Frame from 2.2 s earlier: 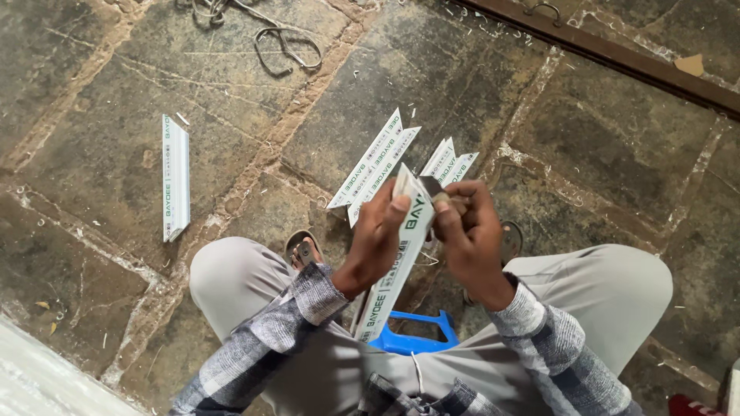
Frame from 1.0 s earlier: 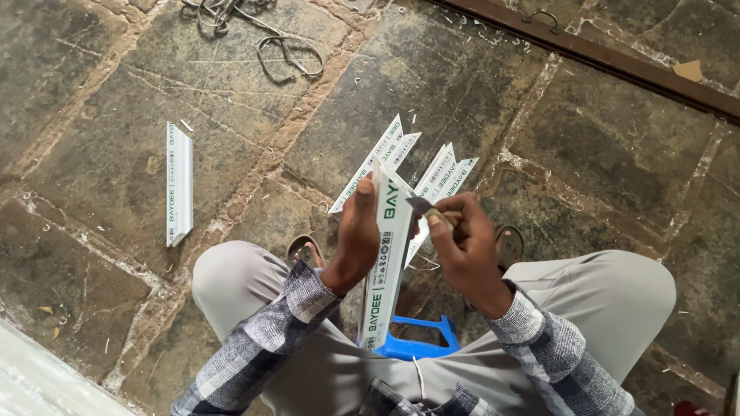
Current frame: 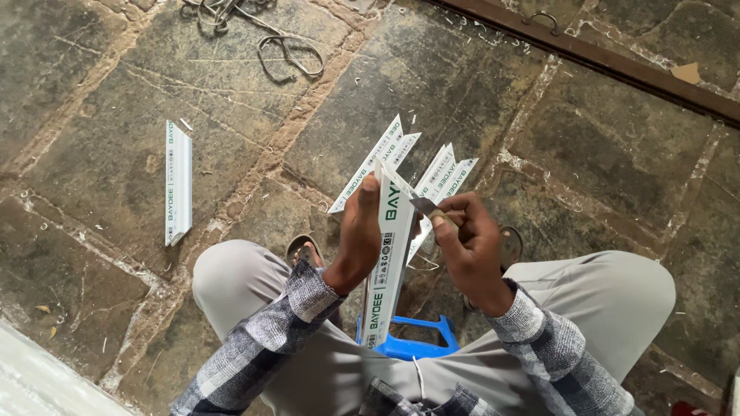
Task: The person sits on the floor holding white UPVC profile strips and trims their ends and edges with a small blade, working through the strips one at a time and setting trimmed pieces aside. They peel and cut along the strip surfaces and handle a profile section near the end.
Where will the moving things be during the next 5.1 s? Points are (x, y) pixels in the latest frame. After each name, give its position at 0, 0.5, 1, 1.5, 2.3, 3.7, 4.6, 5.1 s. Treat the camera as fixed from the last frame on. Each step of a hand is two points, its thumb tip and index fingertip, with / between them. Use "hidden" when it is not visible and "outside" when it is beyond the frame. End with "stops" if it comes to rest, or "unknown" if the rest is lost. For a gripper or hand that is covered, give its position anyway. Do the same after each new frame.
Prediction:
white mitred UPVC profile strip: (387, 254) (392, 260) (398, 259) (377, 238) (287, 195) (217, 147) (203, 136) (218, 143)
small metal blade: (428, 209) (431, 208) (454, 208) (465, 177) (448, 197) (421, 204) (424, 207) (436, 236)
left hand: (365, 177)/(404, 193) (379, 185)/(410, 202) (398, 192)/(417, 202) (343, 162)/(393, 190) (150, 151)/(209, 119) (344, 174)/(344, 151) (286, 146)/(285, 123) (334, 172)/(338, 147)
right hand: (439, 218)/(441, 213) (425, 216)/(433, 202) (452, 200)/(457, 198) (451, 187)/(454, 186) (417, 237)/(430, 212) (420, 213)/(433, 229) (427, 221)/(414, 223) (412, 233)/(427, 206)

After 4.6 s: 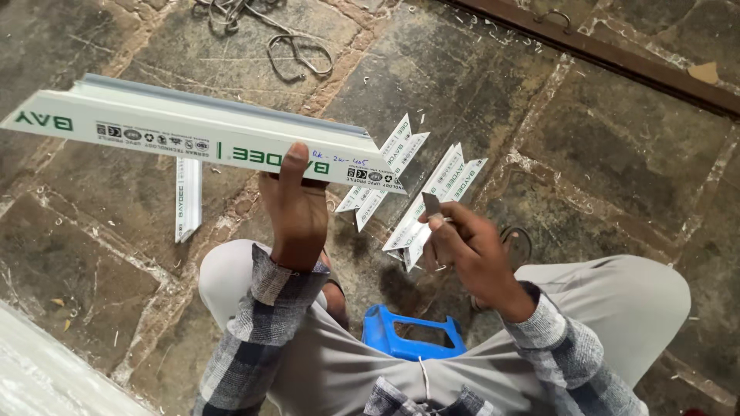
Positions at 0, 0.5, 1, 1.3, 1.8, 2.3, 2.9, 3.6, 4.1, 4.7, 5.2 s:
white mitred UPVC profile strip: (214, 136) (229, 143) (230, 148) (232, 145) (230, 150) (230, 149) (235, 159) (250, 145) (244, 149) (243, 177) (209, 152)
small metal blade: (432, 208) (445, 238) (440, 231) (433, 242) (435, 237) (440, 239) (453, 226) (451, 227) (456, 227) (439, 239) (425, 246)
left hand: (295, 147)/(295, 123) (343, 173)/(346, 148) (350, 179)/(352, 157) (348, 179)/(352, 156) (346, 179)/(348, 160) (349, 177)/(352, 167) (364, 195)/(360, 168) (369, 194)/(367, 179) (369, 192)/(365, 172) (380, 198)/(359, 163) (324, 165)/(317, 159)
right hand: (435, 222)/(422, 224) (419, 235)/(435, 208) (412, 230)/(425, 195) (407, 231)/(422, 219) (408, 230)/(422, 213) (409, 231)/(425, 216) (429, 212)/(436, 203) (430, 218)/(432, 206) (432, 214)/(435, 204) (427, 217)/(440, 211) (422, 243)/(429, 238)

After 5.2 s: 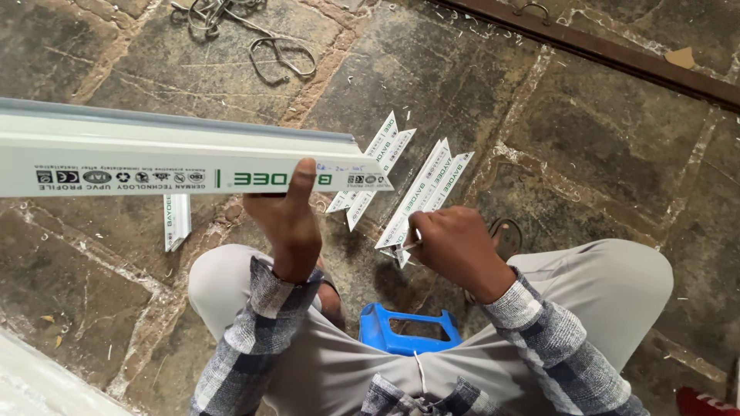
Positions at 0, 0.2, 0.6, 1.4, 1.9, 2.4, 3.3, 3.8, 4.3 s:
white mitred UPVC profile strip: (191, 156) (196, 137) (218, 131) (373, 155) (370, 156) (393, 142) (364, 150) (371, 150) (367, 157)
small metal blade: (414, 240) (435, 228) (464, 215) (533, 222) (535, 225) (534, 223) (527, 228) (518, 228) (493, 209)
left hand: (307, 164)/(301, 159) (316, 160)/(305, 154) (325, 165)/(318, 161) (375, 189)/(352, 174) (361, 178)/(347, 171) (379, 139)/(401, 157) (366, 169)/(349, 160) (369, 174)/(355, 154) (371, 177)/(359, 153)
right hand: (411, 238)/(418, 232) (423, 226)/(441, 231) (441, 208)/(445, 190) (512, 213)/(522, 200) (513, 218)/(523, 210) (514, 215)/(523, 209) (507, 223)/(517, 216) (502, 224)/(513, 220) (478, 210)/(490, 206)

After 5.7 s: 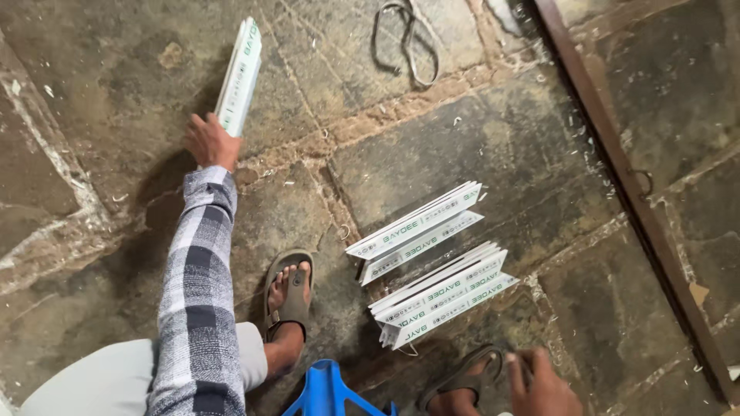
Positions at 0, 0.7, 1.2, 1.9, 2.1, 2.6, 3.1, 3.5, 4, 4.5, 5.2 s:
white mitred UPVC profile strip: (237, 83) (503, 373) outside outside outside outside (551, 386) outside outside outside outside
small metal blade: (523, 367) (531, 372) (554, 399) outside outside (567, 409) (558, 400) outside outside outside outside
left hand: (233, 126)/(210, 106) (433, 393)/(435, 335) outside outside outside outside (405, 384)/(403, 354) outside/(556, 369) outside/(536, 415) (531, 401)/(519, 412) (527, 395)/(511, 412)
right hand: (513, 359)/(526, 356) (507, 367)/(513, 354) outside outside outside (557, 411)/(578, 412) (551, 405)/(568, 401) outside outside outside outside

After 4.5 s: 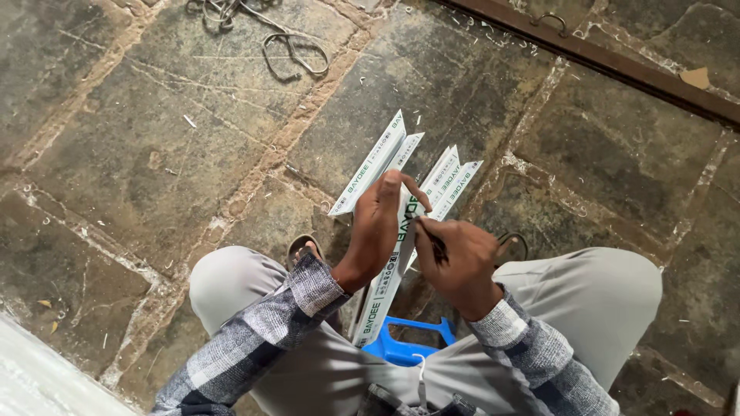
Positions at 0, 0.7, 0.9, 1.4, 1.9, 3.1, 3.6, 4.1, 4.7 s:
white mitred UPVC profile strip: (387, 266) (379, 267) (376, 269) (367, 257) (377, 267) (370, 268) (372, 268) (367, 251) (382, 269)
small metal blade: (430, 236) (423, 237) (417, 237) (437, 219) (431, 230) hidden hidden (438, 219) (437, 222)
left hand: (389, 174)/(418, 199) (384, 172)/(413, 203) (375, 172)/(405, 199) (355, 160)/(395, 191) (383, 174)/(413, 207) (374, 166)/(404, 196) (375, 168)/(405, 199) (356, 164)/(391, 185) (387, 174)/(397, 176)
right hand: (415, 230)/(424, 225) (406, 225)/(416, 222) (403, 228)/(413, 227) (425, 216)/(433, 200) (413, 223)/(418, 212) (408, 231)/(409, 218) (405, 231)/(407, 220) (431, 216)/(432, 206) (427, 227)/(424, 215)

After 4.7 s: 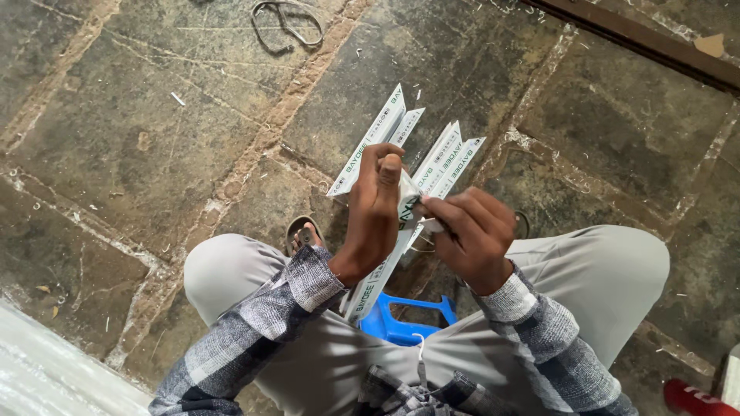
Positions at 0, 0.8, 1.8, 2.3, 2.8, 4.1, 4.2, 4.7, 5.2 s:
white mitred UPVC profile strip: (384, 254) (374, 253) (379, 207) (334, 200) (379, 155) (217, 136) (219, 135) (221, 143) (203, 130)
small metal blade: (440, 204) (439, 210) hidden hidden hidden (436, 196) (434, 197) (432, 190) (415, 215)
left hand: (388, 155)/(399, 157) (378, 152)/(392, 152) (366, 206)/(380, 164) (264, 149)/(292, 121) (405, 191)/(409, 156) (370, 166)/(336, 113) (373, 168)/(340, 118) (383, 176)/(347, 123) (348, 151)/(325, 111)
right hand: (431, 210)/(428, 199) (394, 224)/(428, 167) (438, 177)/(402, 184) (389, 231)/(391, 183) (430, 233)/(429, 193) (435, 204)/(437, 202) (434, 204)/(437, 203) (434, 202)/(438, 206) (413, 211)/(426, 222)

